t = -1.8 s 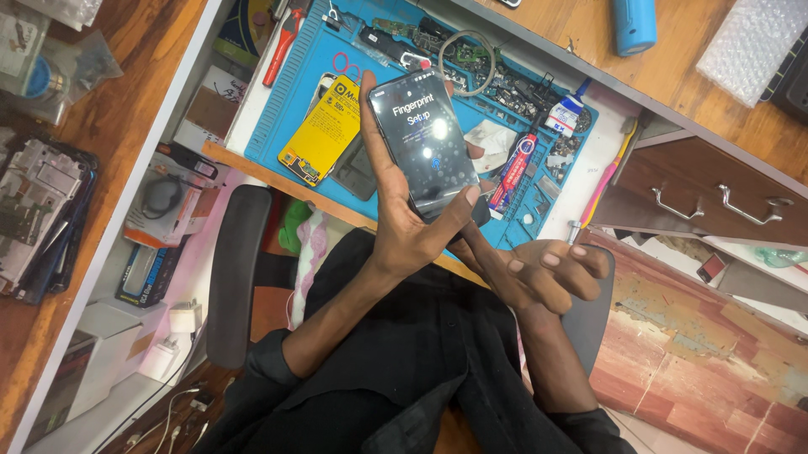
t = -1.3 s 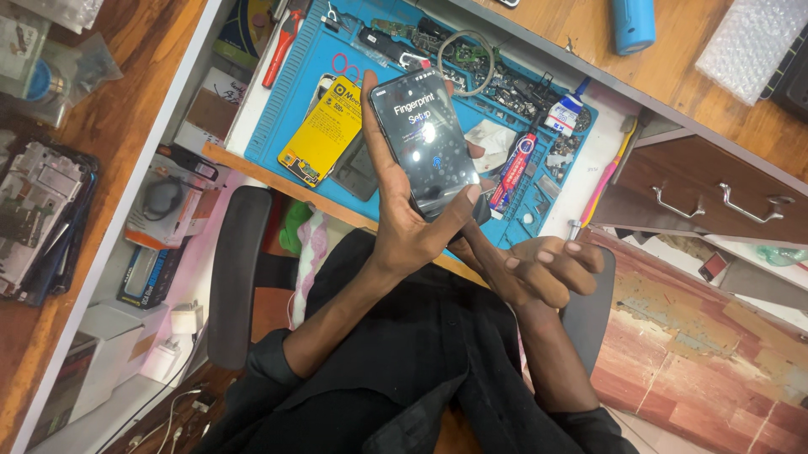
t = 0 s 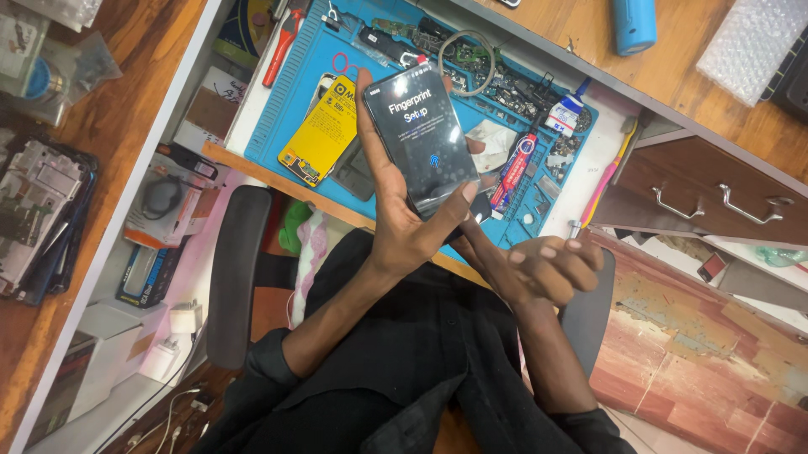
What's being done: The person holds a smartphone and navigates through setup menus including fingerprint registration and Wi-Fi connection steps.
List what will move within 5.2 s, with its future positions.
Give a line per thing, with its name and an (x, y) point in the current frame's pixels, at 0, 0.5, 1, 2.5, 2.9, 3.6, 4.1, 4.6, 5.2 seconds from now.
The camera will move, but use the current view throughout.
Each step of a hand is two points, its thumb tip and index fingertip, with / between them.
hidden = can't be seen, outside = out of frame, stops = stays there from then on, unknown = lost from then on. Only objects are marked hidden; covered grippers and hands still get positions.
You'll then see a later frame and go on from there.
black smartphone with film-covered screen: (422, 143) (410, 133) (433, 134) (436, 150) (445, 125) (424, 109) (394, 100) (389, 105) (397, 116)
left hand: (470, 189)/(358, 92) (453, 184)/(331, 77) (387, 169)/(436, 44) (534, 287)/(322, 88) (510, 226)/(304, 30) (482, 180)/(313, 22) (464, 150)/(294, 32) (463, 151)/(285, 38) (480, 154)/(319, 57)
right hand: (464, 216)/(521, 243) (453, 234)/(504, 183) (429, 277)/(451, 235) (492, 288)/(494, 249) (485, 263)/(487, 269) (482, 267)/(477, 237) (474, 254)/(526, 157) (436, 237)/(465, 203) (462, 223)/(474, 234)

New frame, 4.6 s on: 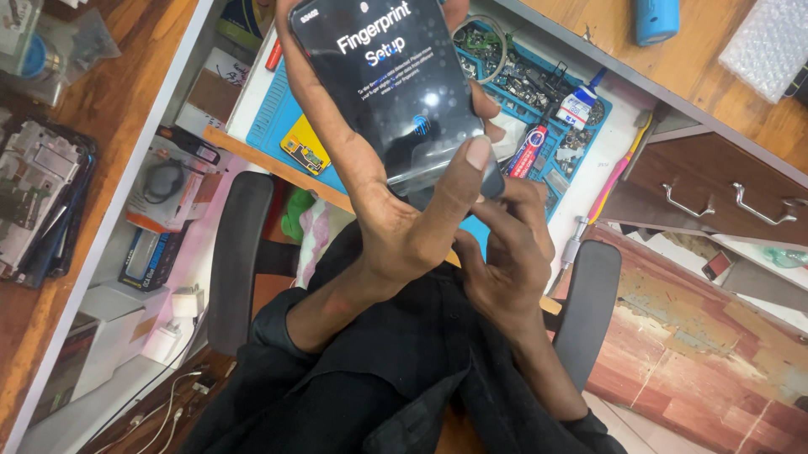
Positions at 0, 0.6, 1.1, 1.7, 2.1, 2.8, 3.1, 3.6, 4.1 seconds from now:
black smartphone with film-covered screen: (400, 91) (409, 103) (418, 109) (422, 114) (427, 113) (424, 115) (427, 115) (432, 116) (466, 155)
left hand: (480, 142)/(290, 15) (496, 146)/(327, 37) (502, 154)/(335, 51) (505, 167)/(344, 56) (503, 166)/(349, 58) (501, 164)/(349, 48) (502, 166)/(352, 48) (494, 171)/(357, 38) (503, 221)/(423, 52)
right hand: (443, 230)/(476, 197) (472, 217)/(484, 230) (506, 222)/(525, 253) (497, 234)/(516, 268) (500, 216)/(535, 268) (479, 201)/(552, 268) (489, 200)/(553, 237) (487, 222)/(503, 232) (624, 348)/(560, 179)

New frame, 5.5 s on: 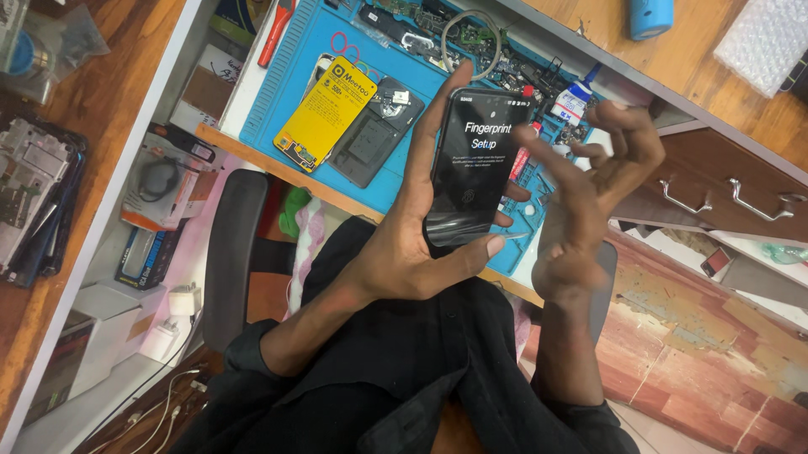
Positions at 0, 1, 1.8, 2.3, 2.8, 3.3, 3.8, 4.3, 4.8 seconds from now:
black smartphone with film-covered screen: (476, 170) (434, 136) stops
left hand: (501, 241)/(448, 81) (467, 191)/(375, 55) (473, 189)/(372, 53) (472, 189)/(371, 58) (473, 187)/(371, 59) (475, 186)/(373, 59) (473, 187)/(374, 58) (475, 188)/(373, 61) (472, 184)/(373, 54)
right hand: (608, 289)/(520, 146) (448, 224)/(473, 154) (459, 221)/(457, 170) (458, 215)/(465, 162) (457, 212)/(457, 166) (457, 218)/(463, 162) (460, 216)/(461, 164) (460, 214)/(458, 165) (456, 211)/(456, 164)

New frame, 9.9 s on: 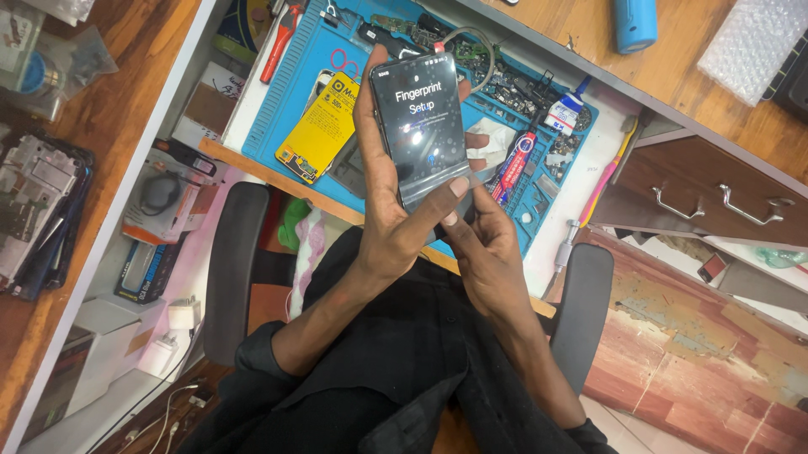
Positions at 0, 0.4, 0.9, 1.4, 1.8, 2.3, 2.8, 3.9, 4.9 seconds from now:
right hand: (445, 214)/(450, 165) (447, 211)/(449, 165) (444, 212)/(449, 164) (454, 210)/(452, 164) (444, 214)/(449, 165) (451, 214)/(453, 165) (447, 214)/(451, 165) (447, 216)/(449, 168) (452, 214)/(437, 176)

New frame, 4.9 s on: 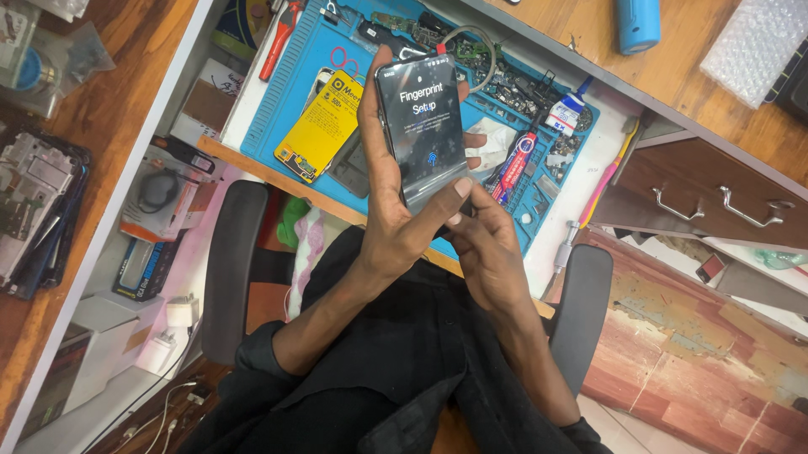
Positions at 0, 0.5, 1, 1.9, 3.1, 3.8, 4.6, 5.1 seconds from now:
right hand: (451, 214)/(436, 175) (450, 215)/(436, 179) (446, 217)/(432, 176) (450, 211)/(432, 172) (441, 206)/(442, 160) (444, 211)/(450, 160) (443, 213)/(452, 160) (444, 214)/(445, 161)

